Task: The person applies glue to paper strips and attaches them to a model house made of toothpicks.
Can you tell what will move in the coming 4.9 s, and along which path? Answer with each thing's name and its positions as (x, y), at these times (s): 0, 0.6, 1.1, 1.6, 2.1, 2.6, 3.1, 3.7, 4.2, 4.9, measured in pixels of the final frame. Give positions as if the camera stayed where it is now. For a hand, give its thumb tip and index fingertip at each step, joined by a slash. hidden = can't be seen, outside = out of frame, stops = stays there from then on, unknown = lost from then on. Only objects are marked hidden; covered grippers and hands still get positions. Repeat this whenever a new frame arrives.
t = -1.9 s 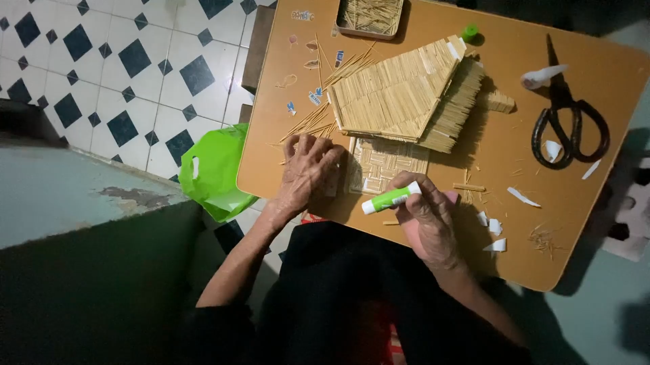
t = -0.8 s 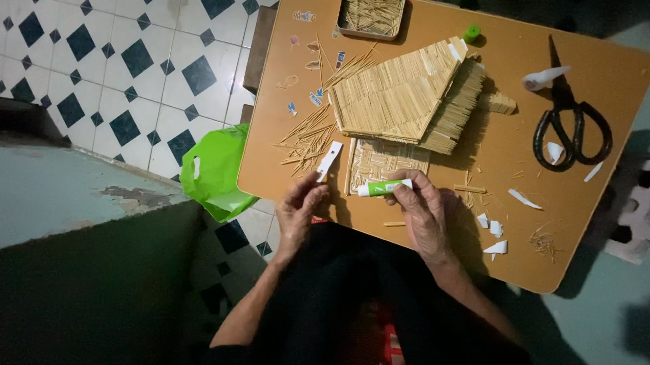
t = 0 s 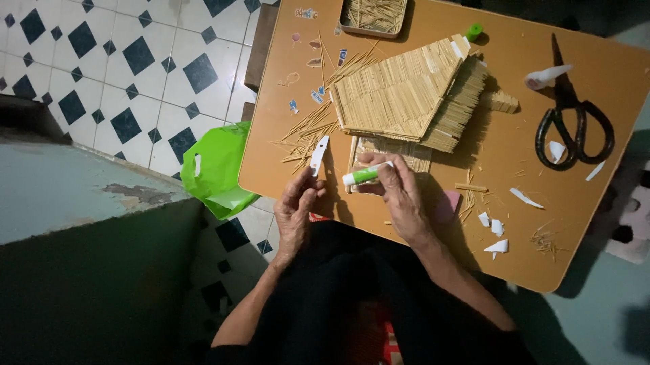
green and white glue stick: (368, 173) (336, 191) (368, 181) (373, 179) (383, 176) stops
white paper strip with dark dots: (319, 155) (316, 156) (325, 153) (344, 157) (342, 159) (341, 161) (341, 161) (342, 154) stops
left hand: (313, 191)/(306, 169) (301, 188)/(299, 169) (310, 190)/(311, 171) (335, 196)/(333, 173) (347, 203)/(338, 175) (319, 182)/(324, 166) (318, 173)/(328, 166) (339, 176)/(348, 162) (336, 177)/(344, 168) (332, 176)/(341, 167)
right hand: (384, 163)/(372, 163) (347, 178)/(340, 181) (392, 169)/(373, 176) (397, 166)/(379, 171) (409, 164)/(391, 170) stops

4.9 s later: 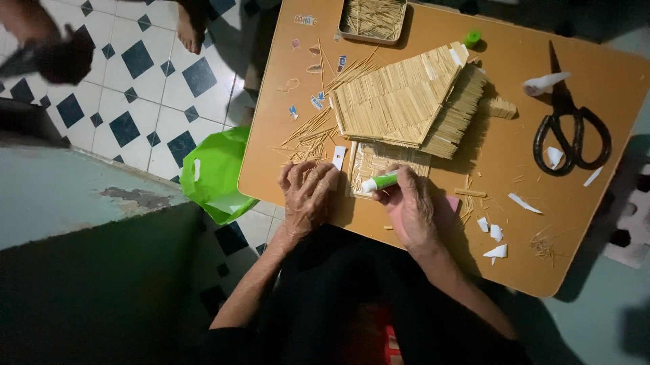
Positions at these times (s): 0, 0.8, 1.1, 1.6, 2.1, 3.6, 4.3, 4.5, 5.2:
green and white glue stick: (382, 181) (373, 167) (372, 169) (371, 174) (382, 183) (439, 209) (363, 171) (361, 170) (361, 165)
left hand: (331, 179)/(340, 170) (338, 175)/(339, 172) (338, 176)/(340, 170) (334, 174)/(339, 172) (333, 179)/(336, 176) (361, 209)/(364, 206) (331, 178)/(340, 169) (333, 178)/(344, 168) (340, 184)/(343, 174)
right hand: (407, 168)/(388, 174) (384, 169)/(384, 161) (378, 172)/(382, 164) (371, 179)/(379, 169) (388, 189)/(394, 179) (447, 219)/(453, 207) (360, 176)/(362, 159) (355, 176)/(355, 158) (352, 171)/(359, 153)

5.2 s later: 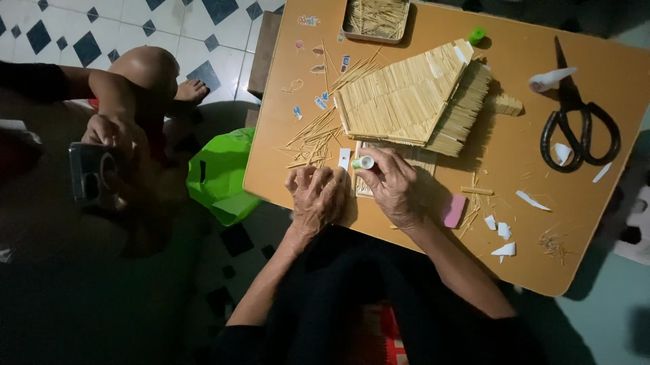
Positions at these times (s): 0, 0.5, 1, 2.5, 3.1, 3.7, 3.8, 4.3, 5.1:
green and white glue stick: (363, 162) (372, 171) (378, 175) (431, 225) (425, 238) (458, 239) (458, 240) (417, 215) (378, 204)
white paper strip with dark dots: (343, 160) (344, 164) (342, 163) (371, 213) (375, 211) (382, 213) (382, 212) (383, 209) (365, 204)
small flat toothpick bundle: (396, 223) (396, 223) (396, 223) (396, 223) (402, 229) (422, 232) (419, 231) (419, 231) hidden
left hand: (342, 181)/(344, 172) (340, 188)/(340, 183) (337, 186)/(341, 186) (351, 210)/(349, 209) (353, 211)/(353, 211) (362, 216)/(357, 210) (359, 219)/(353, 211) (379, 227)/(385, 215) (379, 236)/(382, 219)
right hand: (353, 169)/(361, 150) (365, 175)/(373, 156) (370, 180)/(379, 161) (450, 221)/(434, 212) (438, 235)/(426, 223) (474, 234)/(460, 218) (473, 236)/(457, 220) (416, 218)/(422, 202) (372, 208)/(374, 193)

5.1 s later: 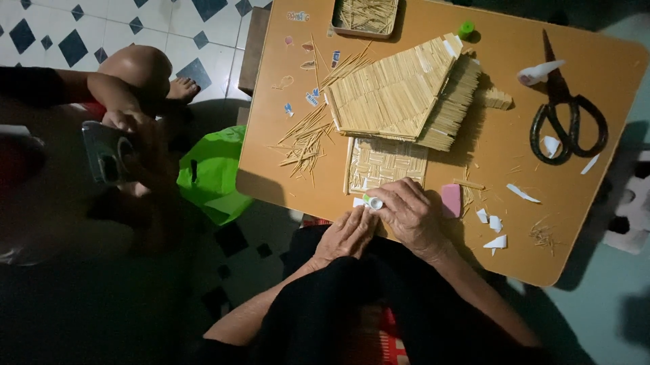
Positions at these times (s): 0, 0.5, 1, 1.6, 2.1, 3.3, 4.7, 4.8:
green and white glue stick: (373, 203) (371, 207) (369, 208) (369, 209) (362, 208) (360, 207) (372, 213) (372, 213)
right hand: (366, 207)/(368, 192) (362, 209)/(361, 196) (363, 214)/(360, 197) (363, 213)/(358, 194) (357, 213)/(355, 195) (358, 210)/(354, 195) (368, 216)/(367, 202) (368, 216)/(366, 202)

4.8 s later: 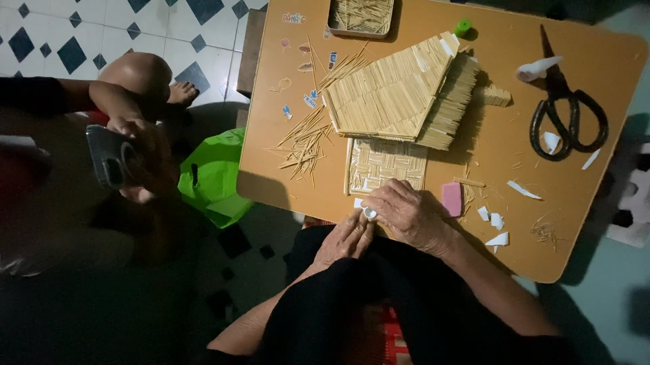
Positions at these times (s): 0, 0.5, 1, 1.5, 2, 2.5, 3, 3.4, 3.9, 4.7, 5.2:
green and white glue stick: (370, 212) (376, 213) (375, 211) (365, 212) (360, 209) (358, 209) (354, 206) (364, 208) (371, 209) (369, 210) (376, 215)
right hand: (366, 216)/(364, 202) (371, 215)/(370, 203) (371, 213)/(370, 200) (365, 210)/(361, 202) (357, 208)/(357, 200) (357, 208)/(351, 200) (353, 207)/(348, 197) (362, 209)/(360, 199) (370, 208)/(367, 199) (365, 212)/(367, 200) (373, 219)/(371, 206)

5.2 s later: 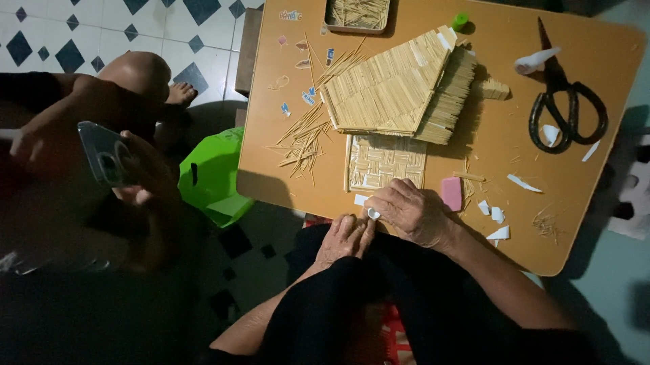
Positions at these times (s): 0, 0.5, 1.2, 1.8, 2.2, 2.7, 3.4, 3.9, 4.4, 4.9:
green and white glue stick: (374, 212) (379, 216) (394, 215) (385, 211) (398, 214) (400, 216) (393, 215) (395, 217) (401, 217) (403, 218)
white paper strip with dark dots: (362, 200) (364, 202) (371, 202) (368, 202) (373, 203) stops
right hand: (371, 215)/(369, 202) (381, 221)/(370, 206) (392, 217)/(387, 202) (381, 216)/(377, 199) (396, 218)/(394, 203) (398, 221)/(394, 204) (391, 216)/(389, 204) (393, 220)/(389, 206) (399, 220)/(396, 206) (400, 221)/(399, 207)

